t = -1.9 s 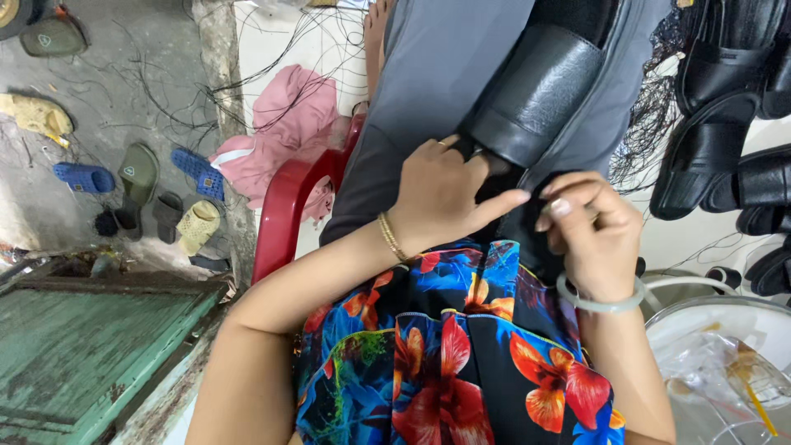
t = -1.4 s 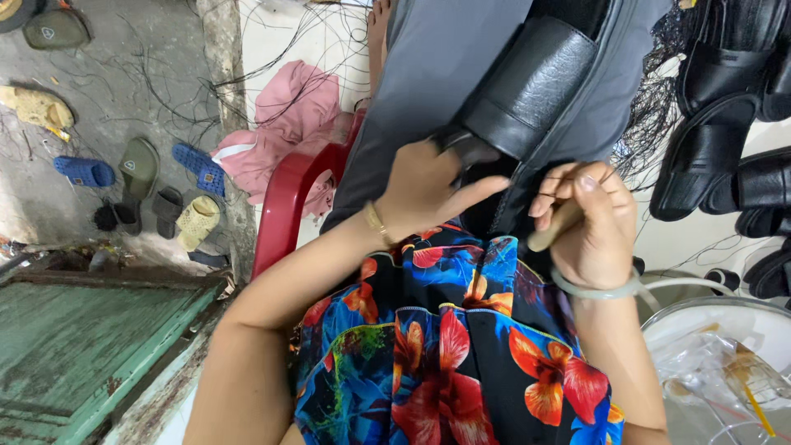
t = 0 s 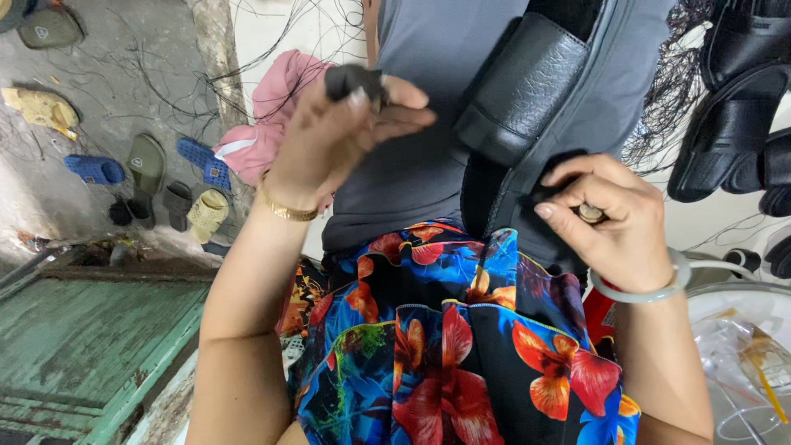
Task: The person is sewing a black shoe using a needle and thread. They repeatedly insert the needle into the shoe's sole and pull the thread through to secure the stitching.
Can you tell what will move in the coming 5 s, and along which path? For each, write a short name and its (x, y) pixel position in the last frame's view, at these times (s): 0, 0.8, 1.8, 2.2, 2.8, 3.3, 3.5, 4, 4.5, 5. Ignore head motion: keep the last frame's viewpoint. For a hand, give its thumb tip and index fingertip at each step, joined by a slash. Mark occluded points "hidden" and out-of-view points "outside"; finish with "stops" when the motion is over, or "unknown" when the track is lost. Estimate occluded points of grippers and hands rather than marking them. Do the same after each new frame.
black leather slide sandal: (534, 99) (520, 90) (533, 90) stops
wooden-handled sewing awl: (588, 213) (611, 221) hidden hidden (534, 193) stops
black sewing thread: hidden hidden (468, 149) (465, 145) (478, 162) (489, 176) (485, 177) (473, 179) (477, 179) (481, 180)
left hand: (377, 97)/(402, 94) (498, 219)/(471, 212) (496, 214)/(452, 173) (496, 214)/(444, 176) (469, 244)/(482, 234) (461, 191)/(461, 192) (481, 198)/(476, 192) (387, 161)/(388, 127) (482, 237)/(491, 223) (471, 192)/(469, 184)
right hand: (539, 203)/(557, 215) (556, 201)/(566, 214) (552, 214)/(523, 178) (517, 204)/(514, 190) (526, 203)/(538, 173) (524, 196)/(538, 147) stops

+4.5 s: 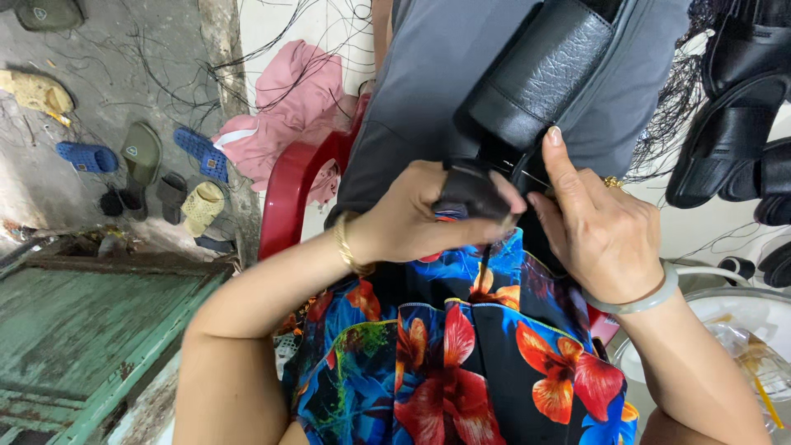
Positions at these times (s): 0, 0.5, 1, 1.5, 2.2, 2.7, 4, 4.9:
black leather slide sandal: (546, 84) (553, 82) (572, 82) (574, 79) (594, 73) (609, 100) (612, 102) (596, 94)
wooden-handled sewing awl: (546, 187) (545, 188) (659, 229) (615, 202) (649, 162) (662, 137) (675, 129) (626, 178)
black sewing thread: (493, 171) (496, 172) hidden hidden (629, 160) (444, 118) (436, 117) (424, 95)
left hand: (499, 230)/(508, 216) (485, 185)/(484, 176) (527, 230)/(503, 173) (532, 221)/(520, 145) (541, 223)/(539, 159) (566, 181)/(553, 181) (589, 179)/(563, 179) (561, 164)/(557, 154)
right hand: (538, 189)/(552, 138) (537, 192)/(552, 138) (642, 243)/(623, 187) (587, 200)/(603, 184) (661, 151)/(657, 177) (686, 122)/(685, 146) (668, 98)/(667, 135) (697, 105)/(677, 125)

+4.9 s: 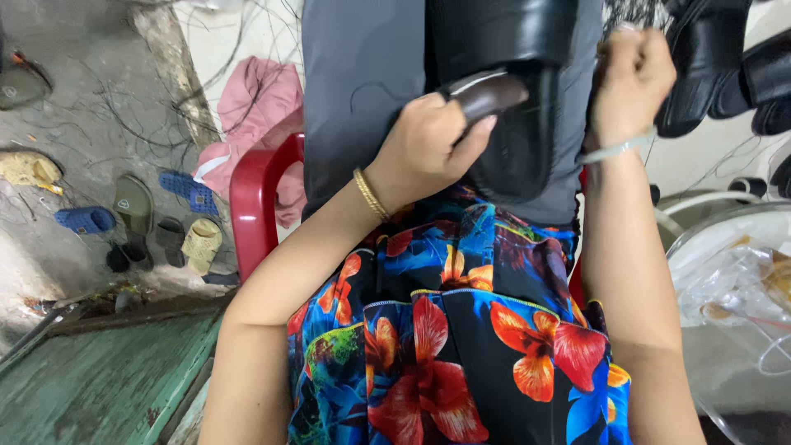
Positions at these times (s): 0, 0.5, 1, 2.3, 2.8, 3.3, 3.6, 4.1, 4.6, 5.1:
black leather slide sandal: (504, 43) (452, 34) (424, 32) (413, 52) (419, 36) (415, 29) (421, 43) (423, 33) (435, 40) (435, 32)
wooden-handled sewing awl: (569, 123) (533, 168) (455, 191) (423, 157) (441, 150) (447, 150) (459, 156) (466, 147) stops
black sewing thread: (368, 87) (341, 44) hidden hidden (343, 130) stops
left hand: (489, 125)/(484, 116) (460, 159)/(417, 153) (280, 164)/(257, 158) (387, 208)/(365, 193) (404, 220)/(370, 205) (408, 218)/(381, 208) (410, 230)/(384, 218) (424, 226)/(394, 214) (431, 221)/(399, 194) (436, 218)/(400, 180)
right hand: (637, 28)/(622, 54) (493, 162)/(494, 130) (437, 167)/(433, 155) (447, 177)/(412, 150) (449, 159)/(421, 118) (442, 158)/(428, 112) (462, 168)/(441, 127) (463, 154)/(457, 106) (476, 154)/(456, 117) (463, 148)/(451, 104)

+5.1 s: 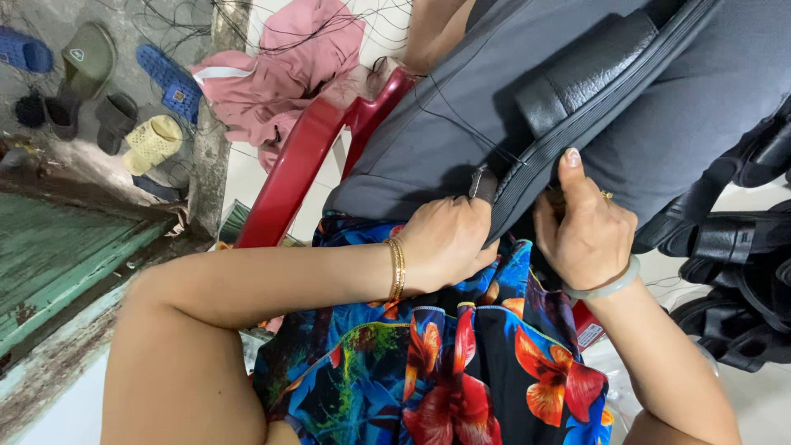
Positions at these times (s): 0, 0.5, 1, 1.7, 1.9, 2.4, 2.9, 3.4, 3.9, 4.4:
black leather slide sandal: (596, 93) (597, 102) (594, 96) (599, 105) (595, 108) (595, 99) (589, 106) (578, 112) stops
wooden-handled sewing awl: (555, 198) (562, 205) (554, 205) (552, 209) (559, 217) (553, 199) (552, 205) stops
left hand: (497, 244)/(482, 196) (499, 246)/(479, 211) (499, 245)/(475, 223) (497, 250)/(468, 225) (495, 247)/(473, 219) (499, 245)/(476, 220) (503, 258)/(464, 225) (487, 174)/(473, 157) (519, 237)/(527, 226) (488, 173)/(470, 187)
right hand: (548, 196)/(572, 157) (561, 206)/(568, 170) (558, 200)/(570, 154) (551, 210)/(560, 183) (558, 215)/(563, 185) (546, 198)/(565, 166) (535, 210)/(571, 171) (543, 205)/(593, 163) (540, 210)/(591, 169) (536, 204)/(584, 166)

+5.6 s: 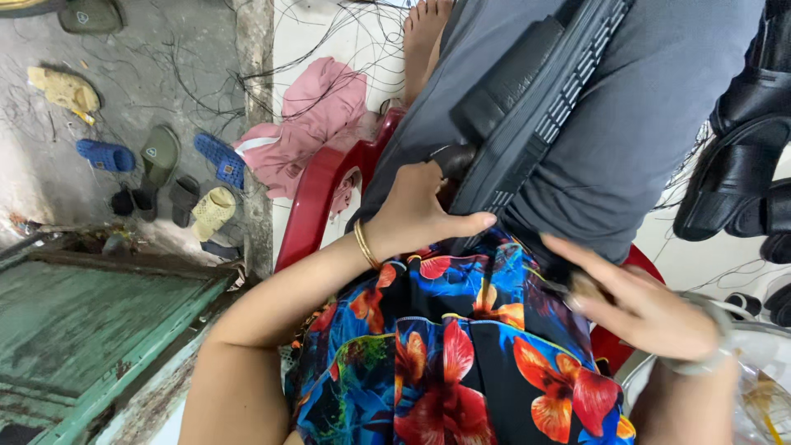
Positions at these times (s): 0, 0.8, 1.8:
black leather slide sandal: (529, 105) (532, 100) (545, 110)
wooden-handled sewing awl: (578, 288) (534, 212) (541, 211)
left hand: (494, 222)/(453, 202) (497, 222)/(477, 182) (510, 233)/(472, 219)
right hand: (572, 287)/(551, 229) (537, 205)/(525, 181) (532, 213)/(545, 180)

